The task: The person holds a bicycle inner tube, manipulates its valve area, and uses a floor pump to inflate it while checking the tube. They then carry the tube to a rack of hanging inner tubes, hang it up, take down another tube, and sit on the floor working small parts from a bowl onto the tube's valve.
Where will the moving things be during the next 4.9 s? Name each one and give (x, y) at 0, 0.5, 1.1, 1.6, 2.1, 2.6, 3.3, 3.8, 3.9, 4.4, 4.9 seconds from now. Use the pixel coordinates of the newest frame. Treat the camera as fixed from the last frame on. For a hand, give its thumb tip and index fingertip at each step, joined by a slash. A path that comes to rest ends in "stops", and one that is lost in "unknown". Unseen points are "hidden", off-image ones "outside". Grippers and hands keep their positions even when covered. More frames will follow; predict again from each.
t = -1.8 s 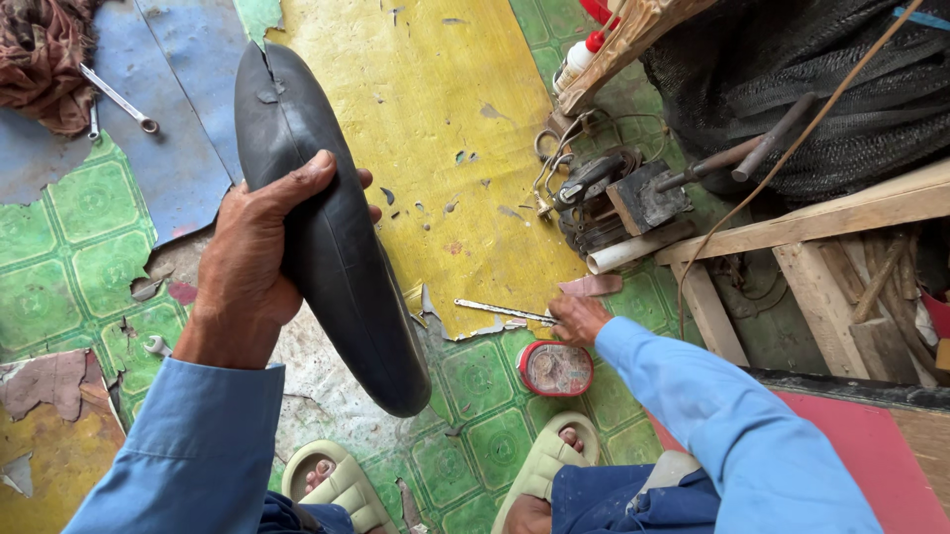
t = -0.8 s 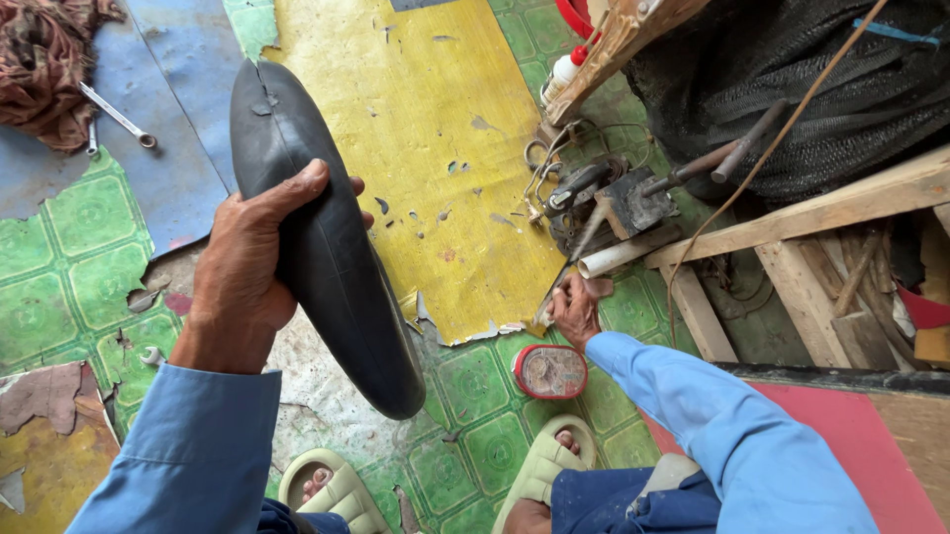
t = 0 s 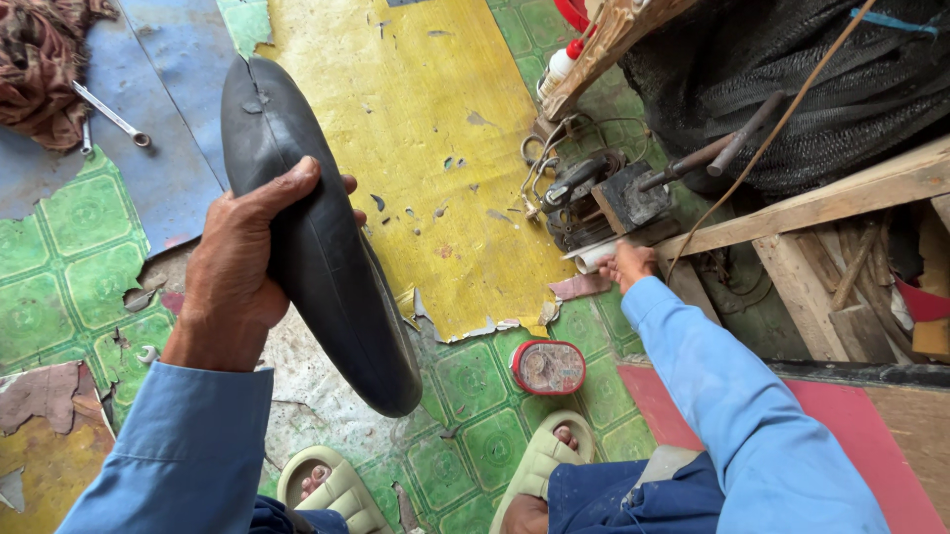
patched black inner tube: (322, 240) (318, 239) (318, 232) (318, 237) (330, 249) (376, 248) (379, 248) (380, 256) (383, 256) (385, 255) (422, 259)
red oval tin: (549, 366) (535, 370) (585, 330) (624, 307) (646, 296) (646, 298) (645, 303) (645, 303) (645, 303) hidden hidden
left hand: (304, 163)/(321, 167) (296, 163)/(318, 171) (296, 161)/(315, 164) (296, 161)/(318, 167) (306, 154)/(339, 174) (379, 168)/(391, 174) (352, 157)/(354, 162) (304, 148)/(336, 153) (281, 143)/(327, 147) (335, 166)/(347, 166) (389, 190)/(398, 199)
right hand: (609, 237)/(603, 242) (542, 410)/(506, 341) (604, 360)/(563, 302) (614, 338)/(595, 282) (621, 317)/(609, 277) (491, 241)/(475, 241) (389, 238)/(380, 208) (395, 260)/(384, 233) (399, 260)/(390, 232) (418, 206)/(410, 197) (417, 187)/(402, 188)

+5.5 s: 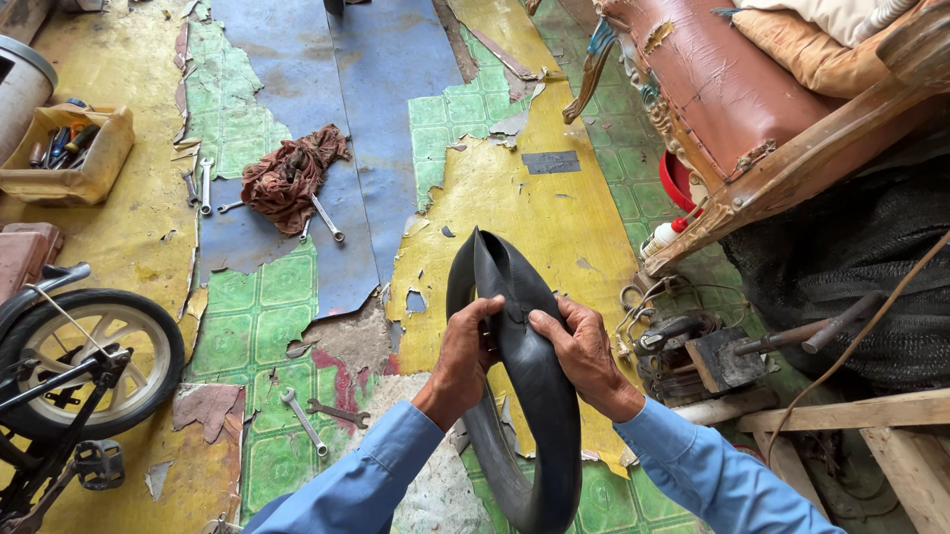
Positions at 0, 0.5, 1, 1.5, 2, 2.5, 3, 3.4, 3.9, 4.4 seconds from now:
patched black inner tube: (527, 374) (529, 375) (531, 377) (533, 381) (533, 382) (534, 378) (525, 368) (523, 369) (526, 369) (500, 367)
left hand: (498, 302)/(507, 311) (513, 308)/(516, 310) (508, 319)/(508, 330) (525, 323)/(510, 345) (525, 326)/(523, 339) (523, 320)/(525, 329) (504, 303)/(510, 301) (503, 303)/(506, 303) (504, 303)/(504, 300) (435, 271)/(499, 274)
right hand: (534, 317)/(525, 314) (535, 312)/(541, 304) (530, 328)/(537, 317) (547, 328)/(550, 324) (543, 330)/(548, 327) (551, 314)/(552, 309) (546, 307)/(551, 287) (542, 313)/(540, 292) (545, 313)/(544, 291) (532, 335)/(544, 279)

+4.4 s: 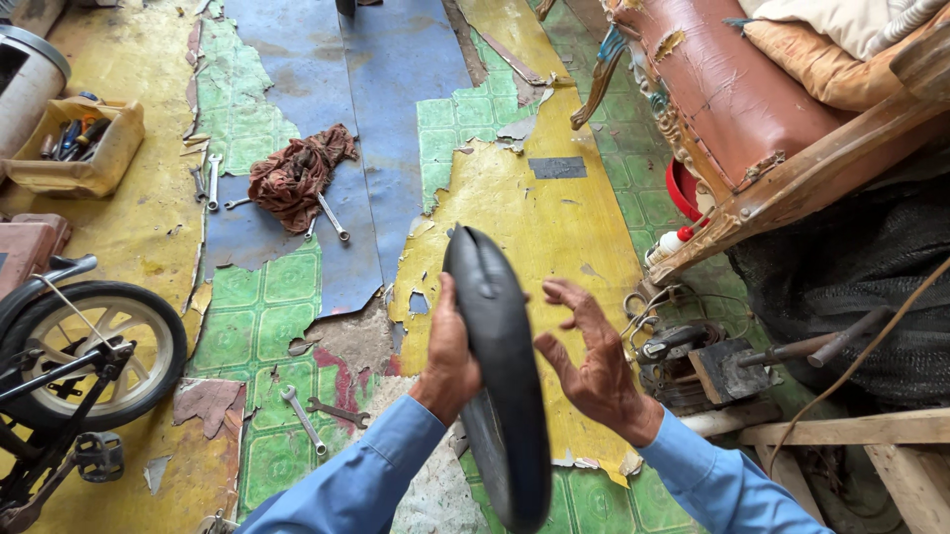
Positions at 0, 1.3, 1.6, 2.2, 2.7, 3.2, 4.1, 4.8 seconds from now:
patched black inner tube: (502, 371) (497, 336) (486, 326) (434, 322) (289, 212) (279, 53) outside outside
left hand: (440, 273)/(503, 277) (497, 274)/(513, 282) (496, 278)/(495, 284) (439, 275)/(443, 302) (270, 143)/(286, 205) unknown
right hand: (536, 340)/(549, 284) (514, 350)/(512, 336) (502, 342)/(497, 330) (462, 362)/(457, 340) (227, 252)/(204, 220) outside outside outside

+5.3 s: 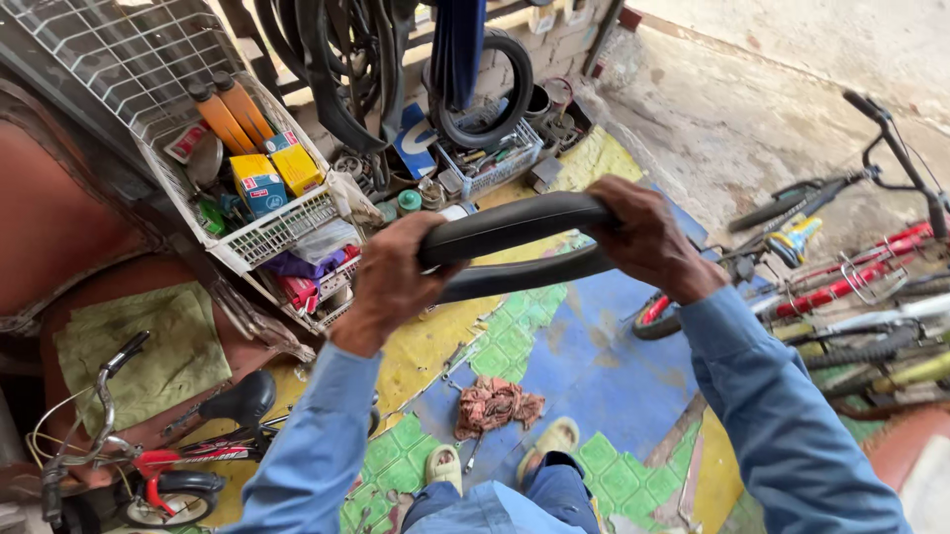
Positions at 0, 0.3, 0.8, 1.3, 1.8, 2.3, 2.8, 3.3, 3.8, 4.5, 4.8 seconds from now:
patched black inner tube: (512, 245) (512, 234) (505, 209) (481, 155) (425, 80) (382, 52) (353, 24) (350, 47) stops
wide flat black inner tube: hidden hidden (334, 34) (334, 34) (334, 34) (334, 34) (334, 34) (334, 34) (323, 0) outside outside
left hand: (464, 261)/(447, 225) (511, 215)/(500, 201) (518, 161)/(505, 160) (458, 99)/(448, 95) (391, 29)/(380, 20) outside outside outside outside stops
right hand: (583, 225)/(586, 211) (542, 198)/(550, 183) (565, 160)/(553, 126) (523, 81)/(516, 61) (470, 7)/outside outside outside outside outside outside outside

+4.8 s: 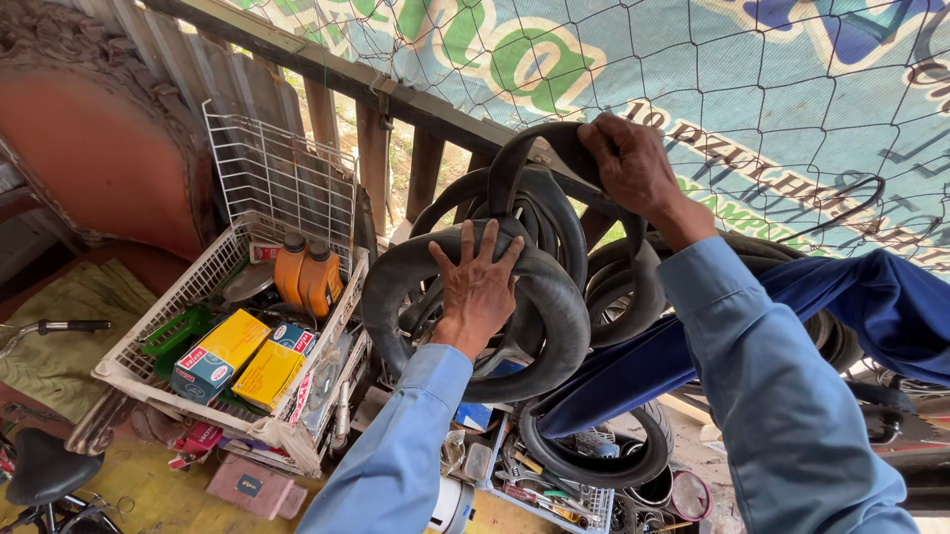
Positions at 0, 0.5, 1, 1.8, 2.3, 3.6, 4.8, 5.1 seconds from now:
thin grey-black inner tube: (497, 242) (497, 242) (497, 242) (495, 238) (496, 222) (443, 396) (445, 489) (437, 501)
wide flat black inner tube: (576, 223) (567, 259) (556, 262) (566, 295) (566, 295) (566, 295) hidden hidden
left hand: (514, 278)/(519, 240) (513, 278)/(521, 237) (513, 278)/(516, 233) (505, 296)/(521, 249) (510, 296)/(522, 243) (380, 382)/(393, 392) (368, 484)/(382, 503) (362, 525)/outside
right hand: (584, 127)/(598, 145) (525, 187)/(536, 197) (533, 198)/(537, 195) (555, 222)/(570, 210) (560, 195)/(558, 176) (468, 447)/(466, 426) outside outside/(471, 523)

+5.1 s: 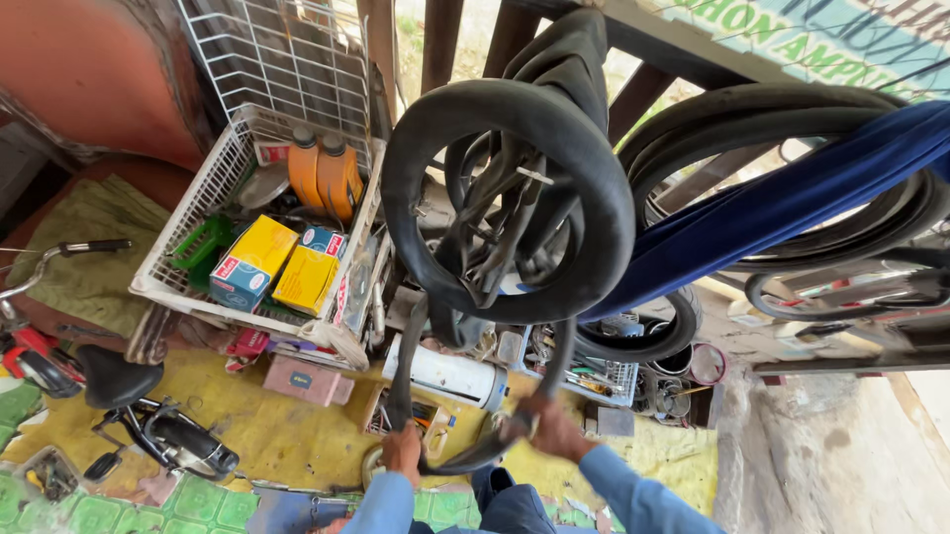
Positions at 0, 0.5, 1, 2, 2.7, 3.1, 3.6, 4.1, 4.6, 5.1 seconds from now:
thin grey-black inner tube: (478, 383) (455, 415) (448, 428) (430, 468) (368, 530) (317, 533) (267, 528) (277, 502) (308, 416) (448, 445)
left hand: (413, 407)/(418, 433) (402, 455)/(397, 456) (408, 486)/(401, 491) (333, 451)/(349, 462) outside outside (257, 520)/(289, 520) outside (163, 445)/(162, 435) (470, 453)/(489, 396)
right hand: (522, 431)/(513, 399) (514, 301)/(514, 292) (501, 305)/(506, 282) (500, 405)/(505, 402) (428, 442)/(439, 438) (393, 422)/(384, 382) (357, 446)/(357, 439) (326, 400)/(334, 344) (433, 358)/(449, 374) (507, 494)/(536, 484)

